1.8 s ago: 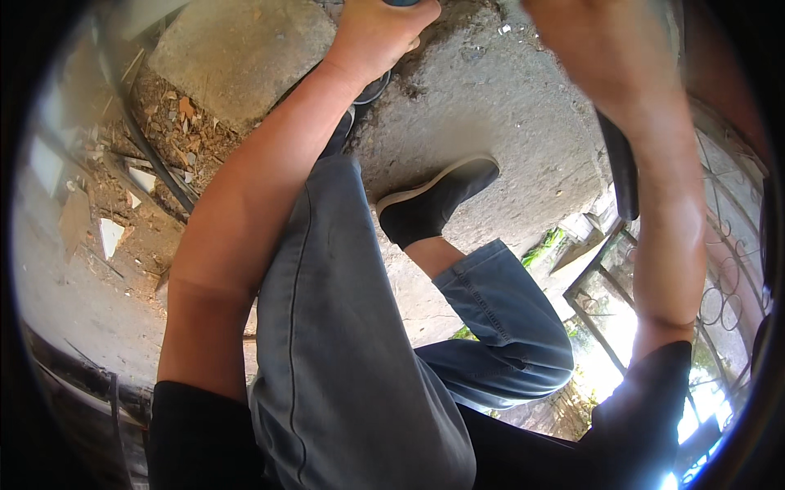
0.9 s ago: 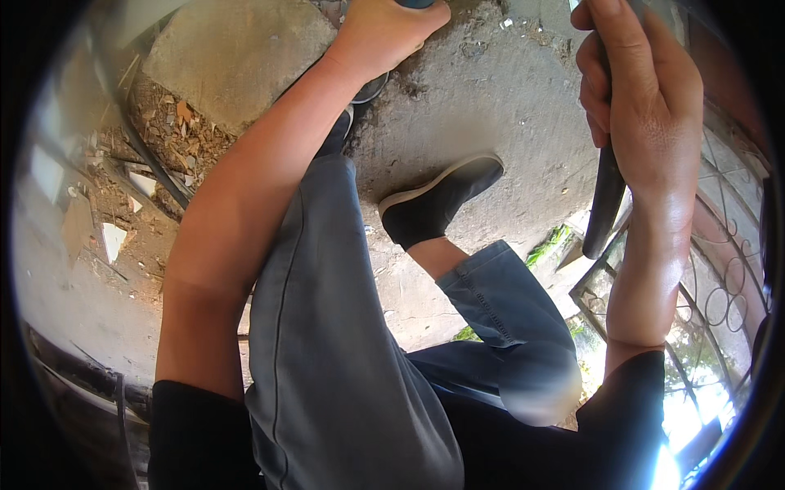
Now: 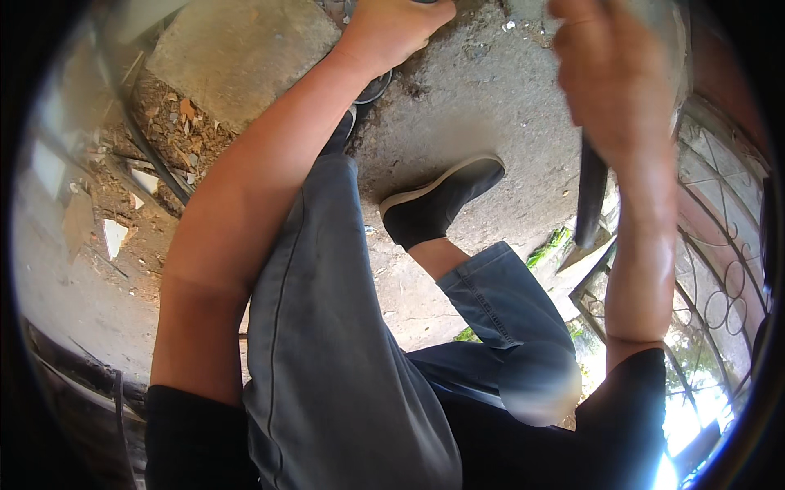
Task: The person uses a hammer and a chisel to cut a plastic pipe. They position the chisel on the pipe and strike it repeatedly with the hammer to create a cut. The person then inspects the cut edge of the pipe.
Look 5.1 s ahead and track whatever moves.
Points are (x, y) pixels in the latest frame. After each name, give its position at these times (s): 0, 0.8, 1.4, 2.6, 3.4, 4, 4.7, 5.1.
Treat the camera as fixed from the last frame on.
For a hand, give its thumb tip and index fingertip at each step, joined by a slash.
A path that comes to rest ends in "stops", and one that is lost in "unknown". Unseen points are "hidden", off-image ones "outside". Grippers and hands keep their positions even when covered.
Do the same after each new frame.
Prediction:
hatchet with dark metal head and handle: (591, 184) (617, 189) (573, 28) (629, 38) (642, 28) (622, 177) (644, 33) (637, 26)
chisel with teal and orange handle: (426, 1) (441, 5) (458, 17) hidden hidden (449, 4) hidden hidden
left hand: (443, 5)/(430, 21) (460, 16)/(444, 28) (469, 44)/(447, 44) (457, 17)/(439, 28) (453, 4)/(434, 21) (459, 15)/(443, 22) (455, 13)/(439, 22) (442, 17)/(428, 25)
right hand: outside/(564, 10) outside/(591, 38) (564, 46)/(563, 63) (596, 66)/(562, 77) (612, 49)/(574, 58) outside/(604, 21) (606, 50)/(573, 62) (605, 52)/(565, 63)

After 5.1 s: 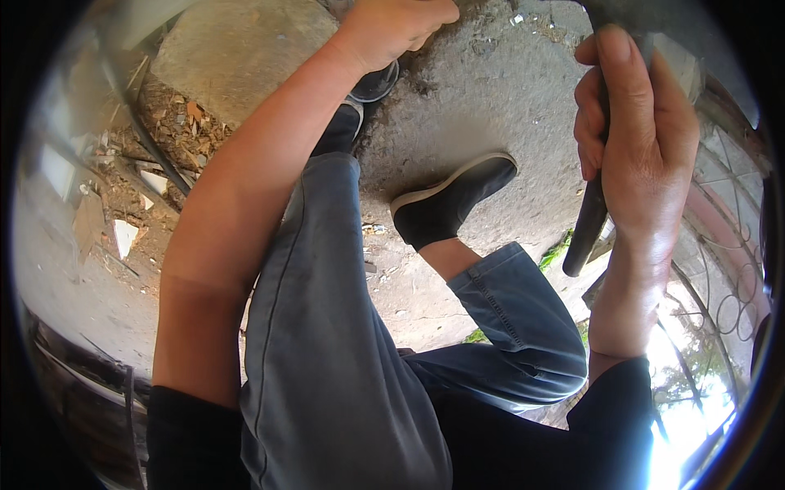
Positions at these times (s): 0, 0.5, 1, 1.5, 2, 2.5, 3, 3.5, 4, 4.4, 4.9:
hatchet with dark metal head and handle: (650, 17) outside outside outside (646, 219) (706, 41) (635, 10) outside (614, 212) (665, 9) outside
chisel with teal and orange handle: hidden (448, 2) outside outside (442, 3) outside (451, 1) (450, 13) (419, 3) (427, 8) (400, 5)
left hand: (449, 12)/(435, 20) (465, 22)/(454, 20) (473, 31)/(458, 28) (452, 23)/(437, 25) (457, 34)/(443, 32) (460, 21)/(440, 30) (472, 21)/(459, 25) (464, 40)/(448, 36) (446, 29)/(433, 26) (451, 30)/(434, 35) (432, 31)/(420, 31)
right hand: (617, 45)/(577, 57) (581, 11)/(570, 25) (610, 19)/(585, 36) (562, 9)/(559, 24) (671, 7)/(636, 13) (682, 69)/(627, 67) (584, 40)/(562, 63) (571, 19)/(564, 33) (639, 13)/(604, 26) (637, 34)/(594, 44) (595, 26)/(567, 41)

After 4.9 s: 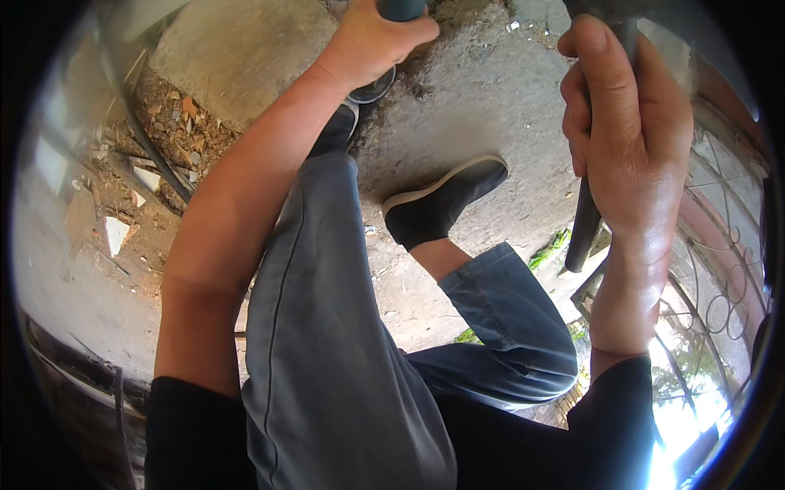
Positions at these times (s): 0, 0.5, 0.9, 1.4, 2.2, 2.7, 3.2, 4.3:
hatchet with dark metal head and handle: (644, 10) (634, 13) (626, 6) (575, 235) outside (686, 125) (624, 90) (594, 167)
chisel with teal and orange handle: (401, 9) (386, 30) (375, 48) (380, 1) (380, 14) (419, 74) (406, 88) (304, 109)
left hand: (432, 35)/(420, 35) outside outside (415, 12)/(405, 16) (429, 27)/(414, 40) (450, 78)/(429, 79) (432, 88)/(413, 87) (362, 96)/(345, 97)
right hand: (593, 38)/(565, 51) (599, 50)/(563, 58) (587, 41)/(555, 53) (520, 13)/(527, 28) outside/(524, 7) (597, 165)/(579, 160) (515, 159)/(529, 155) (538, 208)/(522, 208)

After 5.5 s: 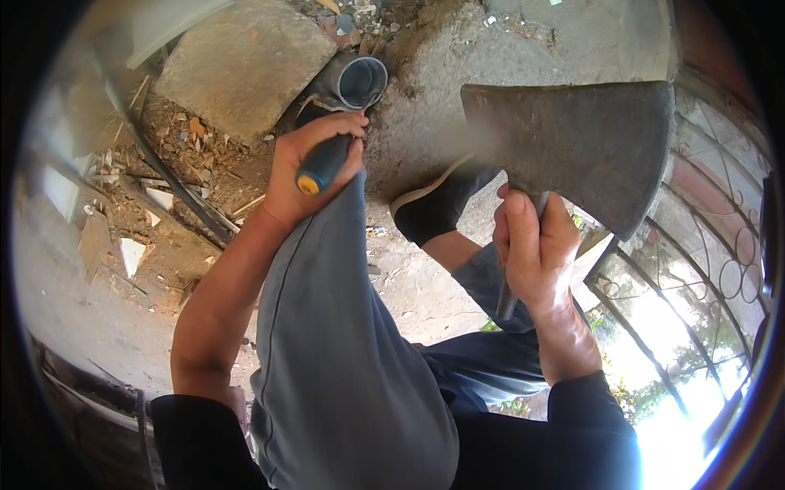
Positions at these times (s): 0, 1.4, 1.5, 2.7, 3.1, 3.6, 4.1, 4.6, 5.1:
hatchet with dark metal head and handle: (570, 147) (577, 191) (576, 194) (505, 177) (509, 135) (503, 102) (503, 96) (505, 95) (538, 107)
chisel with teal and orange handle: (324, 162) (340, 173) (340, 174) (412, 44) (424, 23) hidden hidden hidden (407, 9)
left hand: (356, 145)/(363, 132) (361, 168)/(366, 149) (363, 166)/(367, 147) (426, 59)/(413, 44) (441, 33)/(442, 27) (427, 6)/(425, 3) outside (425, 9)/(410, 1) (432, 5)/(422, 6)
right hand: (513, 198)/(501, 197) (518, 226)/(511, 219) (520, 227)/(511, 220) (397, 29)/(433, 22) (397, 1)/(415, 10) outside outside outside outside

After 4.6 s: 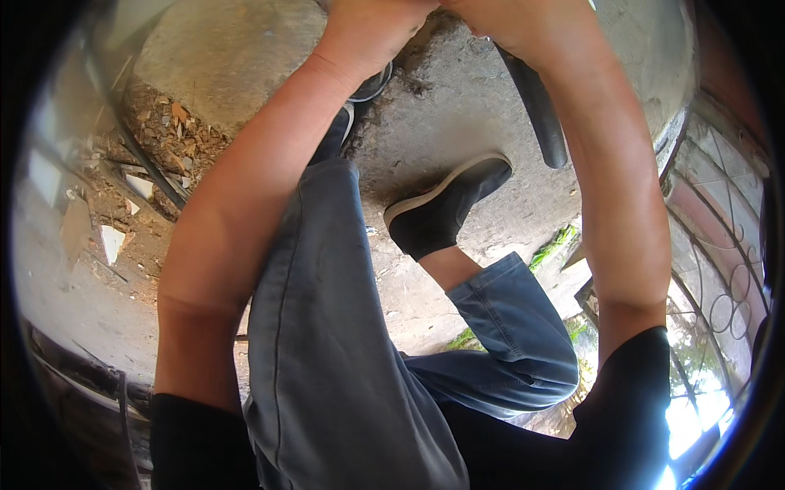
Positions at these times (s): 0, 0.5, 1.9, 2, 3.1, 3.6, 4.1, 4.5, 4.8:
hatchet with dark metal head and handle: (540, 110) (574, 131) (618, 187) (620, 185) (679, 210) (643, 193) (669, 197) (646, 188) (640, 201)
left hand: outside outside (473, 2)/(458, 6) outside/(459, 0) (432, 10)/(422, 8) outside/(439, 8) outside (424, 2)/(412, 2) outside

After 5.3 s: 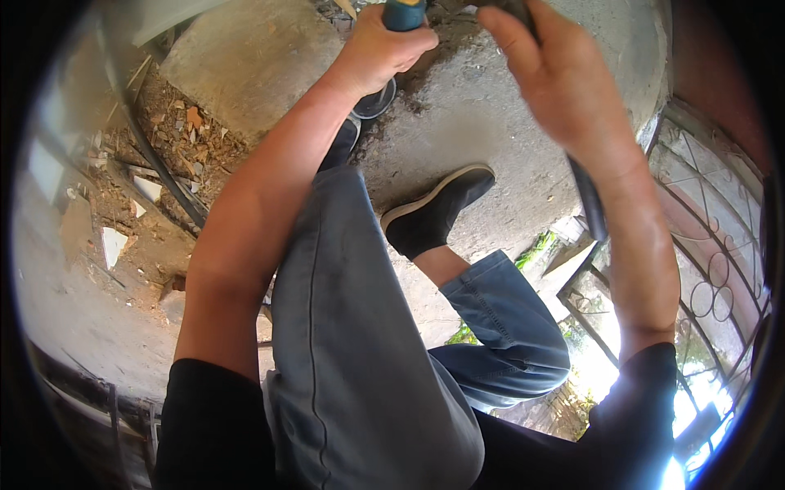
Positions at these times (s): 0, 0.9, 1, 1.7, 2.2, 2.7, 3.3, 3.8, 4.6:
hatchet with dark metal head and handle: (587, 196) (605, 210) (577, 47) (633, 173) (640, 179) (590, 154) (616, 180) (616, 187) (604, 205)
chisel with teal and orange handle: (404, 15) (451, 47) (464, 54) (493, 141) (501, 145) (489, 128) (479, 152) (479, 152) (472, 152)
left hand: (432, 38)/(423, 40) (467, 77)/(451, 77) (478, 85)/(461, 82) (500, 142)/(488, 126) (498, 157)/(491, 133) (486, 141)/(471, 123) (478, 162)/(464, 143) (487, 161)/(473, 132) (474, 160)/(459, 142)
right hand: (492, 22)/(514, 32) (634, 45)/(609, 51) (568, 79)/(564, 91) (592, 198)/(560, 197) (603, 214)/(567, 206) (538, 189)/(524, 193) (565, 215)/(541, 211) (558, 223)/(534, 215) (545, 230)/(525, 226)

